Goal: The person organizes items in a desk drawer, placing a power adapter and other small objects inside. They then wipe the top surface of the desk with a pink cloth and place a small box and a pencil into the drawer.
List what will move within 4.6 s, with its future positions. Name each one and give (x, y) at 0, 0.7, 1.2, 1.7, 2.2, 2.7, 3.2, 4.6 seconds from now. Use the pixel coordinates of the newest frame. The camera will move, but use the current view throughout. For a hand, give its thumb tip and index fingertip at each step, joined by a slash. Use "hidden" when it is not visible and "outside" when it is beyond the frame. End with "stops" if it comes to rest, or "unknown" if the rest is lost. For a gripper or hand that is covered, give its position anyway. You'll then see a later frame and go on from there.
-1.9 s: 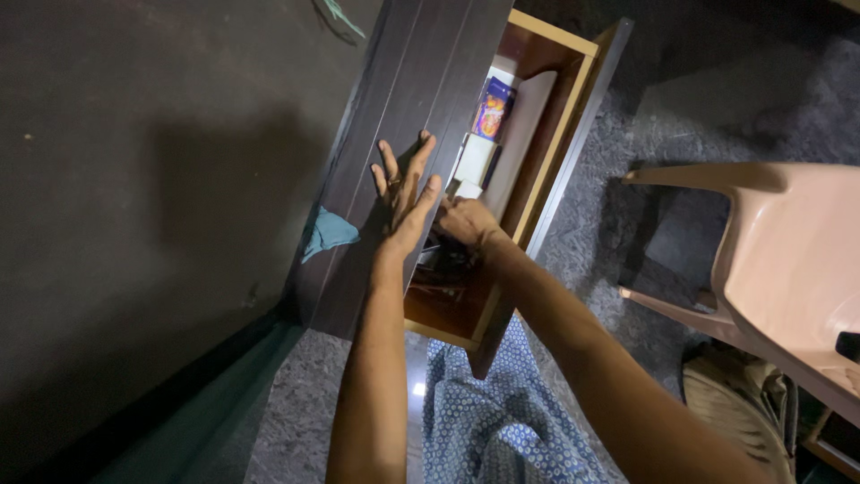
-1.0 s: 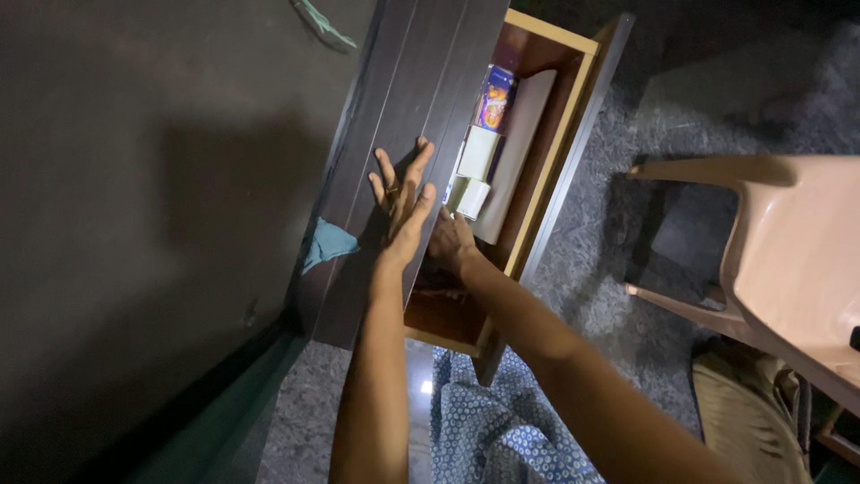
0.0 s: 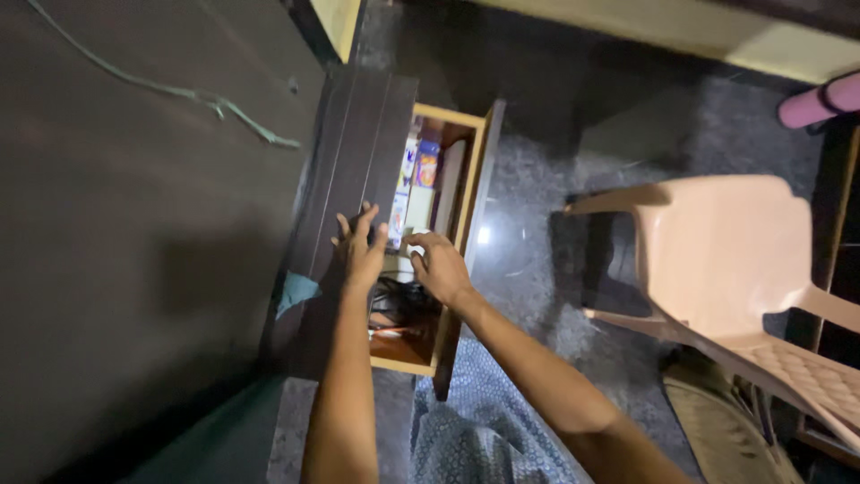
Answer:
green and yellow pencil-like tool: hidden outside outside outside outside outside outside (540, 93)
white and orange packet with white cable and adapter: hidden outside outside outside outside outside outside (596, 65)
left hand: (386, 227)/(376, 208) (540, 194)/(540, 180) (689, 112)/(692, 98) outside outside outside outside (540, 103)/(551, 93)
right hand: (416, 256)/(408, 240) (563, 194)/(559, 176) (710, 107)/(706, 85) outside outside outside outside (583, 78)/(580, 99)

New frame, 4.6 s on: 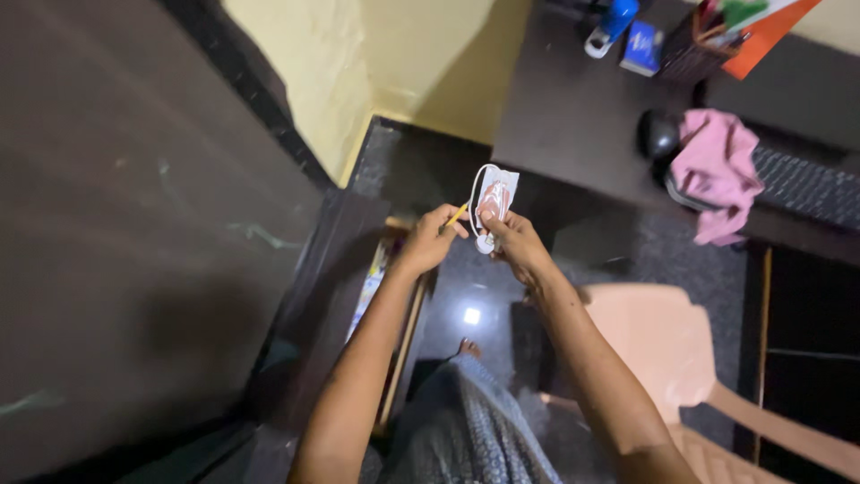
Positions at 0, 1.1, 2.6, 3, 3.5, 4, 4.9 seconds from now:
green and yellow pencil-like tool: (454, 216) (298, 339) (313, 313) (320, 314) (333, 305) (392, 270) hidden
white and orange packet with white cable and adapter: (493, 203) (387, 352) hidden (347, 335) (356, 338) stops
left hand: (454, 224)/(464, 217) (299, 345)/(305, 341) (313, 317)/(308, 312) (314, 319)/(328, 299) (330, 315)/(319, 286) (331, 314)/(324, 282) (333, 316)/(331, 285)
right hand: (484, 211)/(483, 226) (382, 374)/(394, 366) (363, 347)/(354, 324) (338, 334)/(344, 318) (352, 316)/(350, 314) (386, 292)/(384, 285) (375, 275)/(377, 256)

